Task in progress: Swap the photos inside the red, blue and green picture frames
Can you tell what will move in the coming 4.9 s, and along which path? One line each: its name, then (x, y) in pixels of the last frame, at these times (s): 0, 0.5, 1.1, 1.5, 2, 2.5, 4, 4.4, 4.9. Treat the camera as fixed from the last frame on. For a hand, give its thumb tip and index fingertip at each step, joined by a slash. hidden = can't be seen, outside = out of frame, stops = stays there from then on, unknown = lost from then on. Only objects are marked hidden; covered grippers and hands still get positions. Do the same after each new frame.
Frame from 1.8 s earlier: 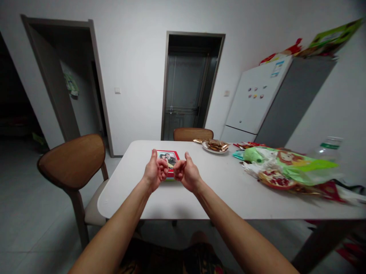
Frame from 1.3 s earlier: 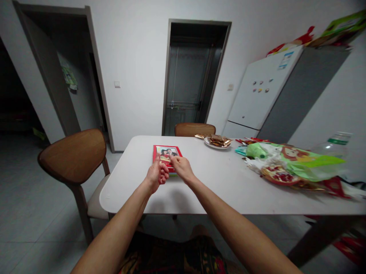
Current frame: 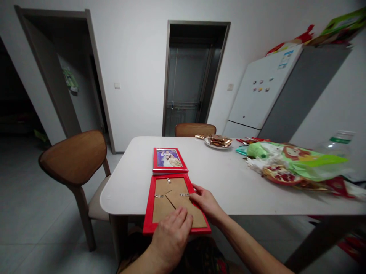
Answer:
red picture frame: (174, 202) (175, 201) (173, 192) (173, 192) (171, 192) (171, 192) (175, 193) (173, 192) (179, 192)
brown backing board with stand: (174, 201) (175, 200) (173, 192) (173, 192) (171, 192) (170, 193) (156, 186) (132, 192) (130, 194)
left hand: (187, 228)/(193, 217) (189, 227)/(194, 217) (168, 223)/(166, 201) (167, 223)/(165, 201) (168, 223)/(166, 204) (168, 222)/(165, 209) (150, 187)/(148, 182) (125, 191)/(125, 189) (143, 192)/(141, 181)
right hand: (189, 195)/(184, 185) (190, 196)/(186, 185) (186, 187)/(184, 186) (178, 184)/(176, 182) (159, 184)/(159, 184) (166, 179)/(163, 176) (166, 189)/(163, 180) (187, 188)/(187, 182) (193, 186)/(193, 175)

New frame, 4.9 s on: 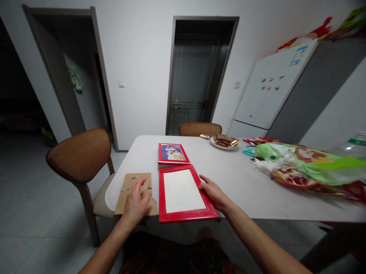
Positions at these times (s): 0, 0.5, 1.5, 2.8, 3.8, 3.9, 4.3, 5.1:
red picture frame: (184, 192) (187, 190) (191, 196) (194, 206) (189, 196) stops
brown backing board with stand: (136, 193) (135, 193) (135, 193) (135, 193) (135, 193) (135, 193) (136, 194) (188, 195)
photo of couple in red dress and dark suit: (183, 190) (176, 180) (162, 193) (188, 189) (187, 194) (187, 194) (188, 195) hidden
left hand: (148, 192)/(146, 180) (182, 193)/(187, 177) (143, 203)/(144, 193) (173, 194)/(168, 181) (184, 219)/(182, 203) (180, 220)/(179, 202) (125, 214)/(125, 198) (186, 218)/(185, 204)
right hand: (199, 187)/(199, 176) (194, 182)/(197, 169) (204, 190)/(202, 184) (198, 183)/(191, 175) (194, 182)/(196, 180) (194, 182)/(196, 179) (148, 203)/(149, 193) (210, 209)/(200, 195)

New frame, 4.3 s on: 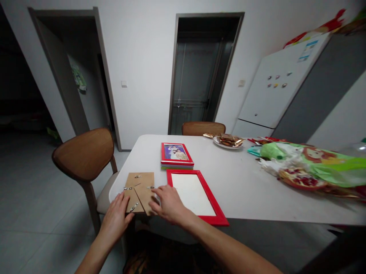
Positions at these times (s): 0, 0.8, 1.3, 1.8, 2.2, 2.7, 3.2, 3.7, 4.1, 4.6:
brown backing board with stand: (140, 193) (193, 194) (191, 192) (189, 192) (190, 193) (191, 193) (189, 191) (189, 191) stops
left hand: (129, 212)/(129, 196) (190, 218)/(189, 204) (182, 210)/(183, 202) (187, 224)/(182, 205) (186, 223)/(181, 207) (185, 222)/(181, 210) (183, 221)/(179, 202) stops
right hand: (151, 202)/(152, 192) (214, 209)/(204, 195) (205, 208)/(198, 196) (202, 204)/(197, 196) (201, 189)/(197, 187) (202, 188)/(197, 189) (195, 208)/(186, 206) (187, 202)/(180, 197) (173, 185)/(173, 187) (172, 189)/(173, 192)

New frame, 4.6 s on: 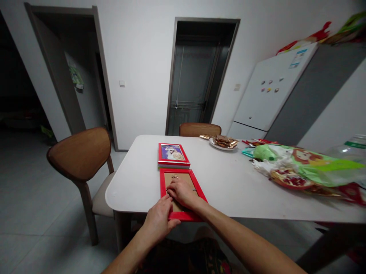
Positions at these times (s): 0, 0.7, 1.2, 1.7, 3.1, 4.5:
red picture frame: (182, 194) (182, 196) (182, 195) (201, 171) (224, 179) (224, 179)
photo of couple in red dress and dark suit: hidden hidden hidden (201, 171) (224, 179) (224, 179)
red picture frame: (173, 154) (173, 154) (173, 154) (173, 154) (175, 151) (183, 195)
left hand: (178, 222)/(176, 203) (175, 227)/(173, 206) (185, 220)/(195, 208) (216, 183)/(206, 165) (172, 171)/(170, 171) (177, 225)/(176, 208)
right hand: (168, 189)/(169, 192) (175, 173)/(177, 174) (208, 186)/(205, 188) (203, 187)/(199, 182) (174, 161)/(175, 156) (199, 195)/(195, 190)

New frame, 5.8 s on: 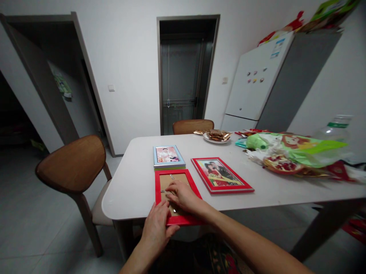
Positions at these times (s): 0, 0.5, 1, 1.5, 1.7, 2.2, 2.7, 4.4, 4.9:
red picture frame: (178, 196) (179, 197) (178, 196) (183, 197) (183, 197) (181, 196) (185, 194) (187, 199) (187, 199)
brown backing board with stand: (177, 195) (178, 197) (177, 195) (178, 191) (173, 188) (136, 197) stops
left hand: (175, 226)/(172, 206) (176, 227)/(173, 206) (176, 227)/(173, 208) (175, 215)/(169, 196) (169, 198)/(165, 186) (128, 201)/(124, 193) (163, 204)/(162, 189) unknown
right hand: (169, 195)/(166, 193) (172, 179)/(172, 181) (182, 203)/(177, 197) (188, 198)/(184, 189) (183, 195)/(178, 183) (197, 192)/(195, 183) (200, 188)/(198, 172) unknown

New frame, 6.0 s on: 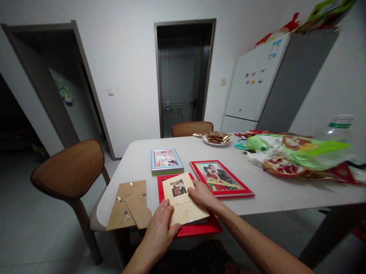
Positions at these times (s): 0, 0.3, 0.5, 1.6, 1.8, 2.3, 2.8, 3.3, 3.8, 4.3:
red picture frame: (186, 205) (186, 205) (186, 205) (186, 205) (186, 205) (186, 205) (180, 201) stops
brown backing board with stand: (130, 205) (130, 205) (130, 205) (168, 199) (183, 201) (180, 199) (180, 199) (177, 198) stops
purple wedding photo with beige paper back: (184, 199) (183, 200) (182, 201) (186, 186) hidden hidden hidden hidden hidden hidden
left hand: (177, 224)/(173, 206) (177, 224)/(175, 208) (178, 222)/(176, 209) (163, 224)/(162, 207) (180, 228)/(178, 210) (177, 222)/(177, 210) (180, 235)/(176, 225) (177, 230)/(173, 212) (175, 229)/(171, 209) (174, 232)/(173, 210)
right hand: (190, 189)/(186, 187) (190, 190)/(195, 190) (189, 192)/(194, 191) (186, 216)/(178, 200) (203, 217)/(194, 204) (197, 215)/(190, 203) (192, 195)/(190, 193) (187, 203)/(183, 199) (182, 221)/(175, 220) (170, 201)/(167, 202)

